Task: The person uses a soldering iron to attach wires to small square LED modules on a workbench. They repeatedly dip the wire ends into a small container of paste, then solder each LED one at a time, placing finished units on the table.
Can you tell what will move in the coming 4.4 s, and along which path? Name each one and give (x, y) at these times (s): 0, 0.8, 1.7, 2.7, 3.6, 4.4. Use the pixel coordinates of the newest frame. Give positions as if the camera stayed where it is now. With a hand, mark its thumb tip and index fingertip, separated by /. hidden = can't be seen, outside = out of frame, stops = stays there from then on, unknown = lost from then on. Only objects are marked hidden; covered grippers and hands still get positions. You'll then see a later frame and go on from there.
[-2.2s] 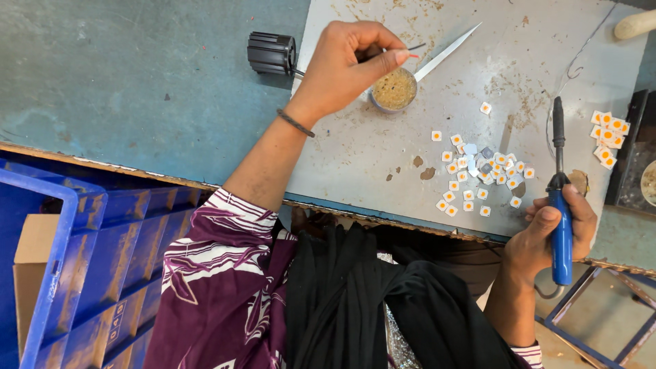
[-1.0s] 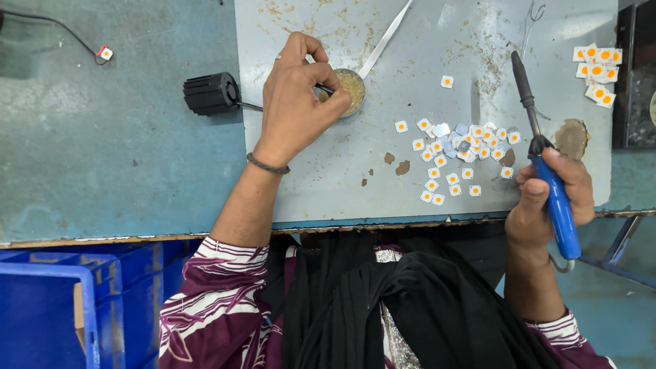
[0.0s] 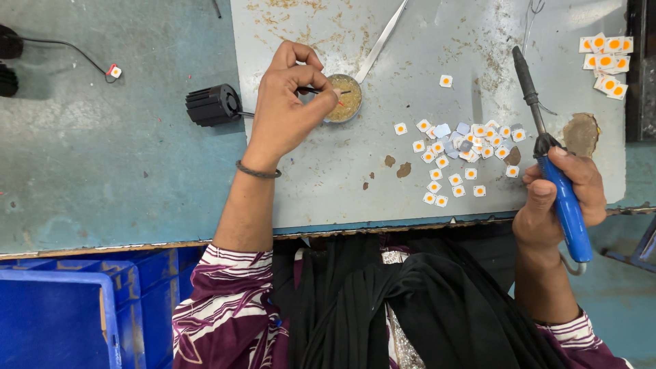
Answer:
blue-handled soldering iron: (548, 160) (543, 161) (540, 151) (392, 140) (388, 165) (388, 168)
black finned lamp housing with cable: (213, 106) (214, 108) (208, 106) (198, 156) (191, 150) (202, 150)
small square white and orange LED module: (401, 128) (401, 128) (401, 128) (374, 156) (366, 183) (364, 190)
left hand: (332, 97)/(327, 96) (340, 101)/(334, 94) (341, 91)/(332, 84) (340, 210)/(334, 207) (343, 208)/(340, 204) (347, 210)/(345, 205)
right hand: (537, 187)/(557, 154) (532, 186)/(549, 156) (530, 175)/(545, 146) (392, 169)/(377, 159) (376, 185)/(375, 182) (372, 194)/(373, 185)

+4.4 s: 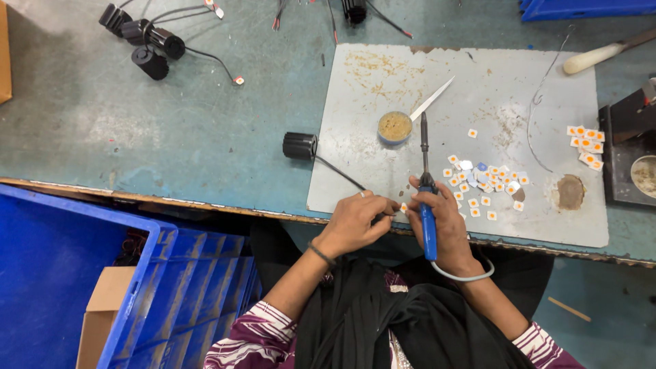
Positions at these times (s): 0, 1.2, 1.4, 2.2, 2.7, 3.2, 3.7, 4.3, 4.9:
blue-handled soldering iron: (427, 191) (424, 194) (441, 194) (499, 245) (480, 237) (478, 237) stops
right hand: (408, 212)/(416, 198) (405, 207)/(412, 200) (422, 208)/(431, 195) (506, 240)/(508, 233) (476, 233)/(481, 229) (472, 232)/(479, 230) (465, 232)/(473, 229) (468, 233)/(476, 232) (465, 231)/(472, 227)

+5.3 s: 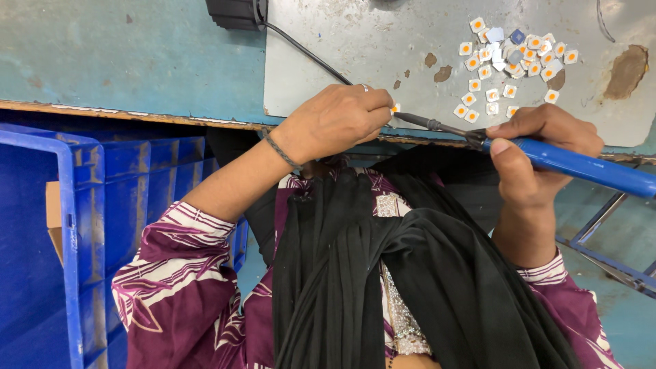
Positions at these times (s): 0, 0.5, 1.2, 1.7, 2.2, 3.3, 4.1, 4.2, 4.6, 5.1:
blue-handled soldering iron: (504, 147) (501, 144) (526, 134) (413, 84) (424, 81) (425, 77) (425, 76) (425, 74) stops
black finned lamp housing with cable: (237, 11) (237, 10) (238, 12) outside outside outside stops
left hand: (379, 126)/(386, 113) (381, 125)/(384, 114) (381, 121)/(384, 109) (371, 122)/(370, 112) (380, 105)/(385, 96) (376, 111)/(387, 103) (375, 123)/(376, 116) (376, 124)/(375, 116) (375, 119)/(376, 114) (376, 116)/(371, 111)
right hand: (498, 142)/(502, 138) (491, 139)/(498, 132) (539, 130)/(535, 118) (404, 109)/(403, 100) (391, 112)/(408, 95) (398, 106)/(411, 84) (398, 107)/(412, 82) (398, 106)/(411, 81) stops

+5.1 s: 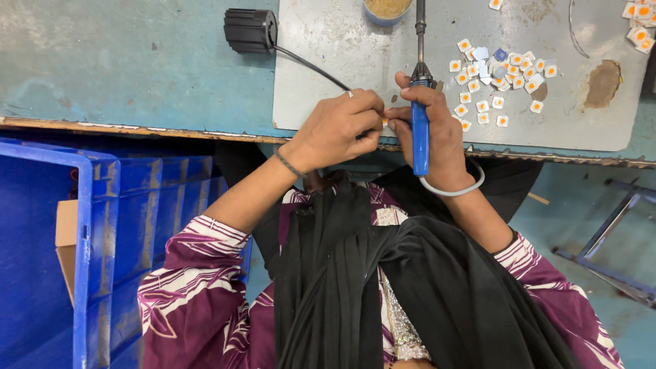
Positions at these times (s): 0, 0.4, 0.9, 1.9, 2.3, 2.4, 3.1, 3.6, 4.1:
blue-handled soldering iron: (420, 89) (427, 90) (465, 96) (480, 146) (471, 148) (474, 148) (476, 149) (469, 146) (479, 145)
left hand: (376, 131)/(370, 127) (374, 132)/(373, 127) (369, 135)/(371, 125) (366, 135)/(371, 125) stops
right hand: (395, 119)/(407, 95) (396, 120)/(413, 96) (448, 116)/(461, 89) (474, 139)/(477, 138) (458, 142)/(463, 141) (463, 143)/(469, 139) (463, 143)/(469, 141) (458, 142)/(464, 141) (465, 139)/(471, 134)

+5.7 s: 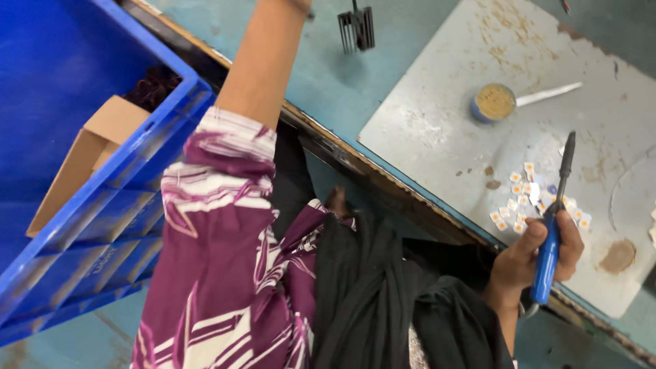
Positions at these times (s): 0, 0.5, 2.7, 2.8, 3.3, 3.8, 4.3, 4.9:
blue-handled soldering iron: (551, 220) (556, 237) (595, 227) (592, 225) (596, 221) (579, 224) (590, 232) (581, 233)
black finned lamp housing with cable: (356, 30) hidden outside stops
left hand: outside (414, 25)/(413, 41) unknown
right hand: (540, 230)/(561, 222) (539, 246)/(569, 238) (579, 226)/(599, 219) (574, 224)/(596, 218) (577, 220)/(602, 215) (563, 225)/(585, 218) (573, 233)/(596, 227) (567, 234)/(588, 226)

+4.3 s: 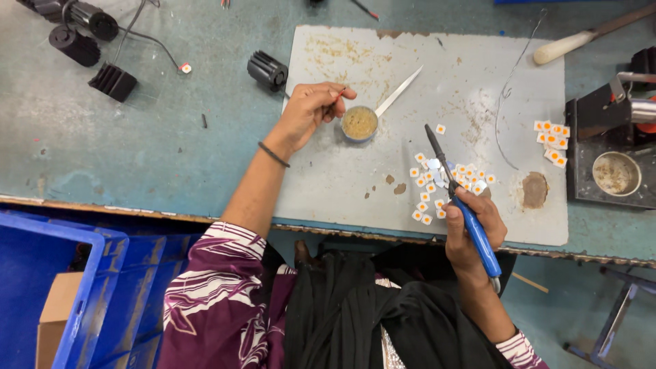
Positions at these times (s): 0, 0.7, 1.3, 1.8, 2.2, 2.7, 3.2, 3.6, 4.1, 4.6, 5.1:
black finned lamp housing with cable: (268, 71) (273, 77) (278, 82) (284, 87) (288, 89) (288, 89) (289, 90) (292, 92) (293, 92) (292, 92) (297, 87)
left hand: (334, 93)/(347, 98) outside (354, 111)/(358, 113) (355, 125)/(352, 127) (358, 136)/(352, 137) (360, 138)/(353, 138) (358, 135)/(353, 137) (360, 136)/(355, 135) (364, 136)/(360, 132) (363, 137)/(361, 132) (349, 112)/(345, 109)

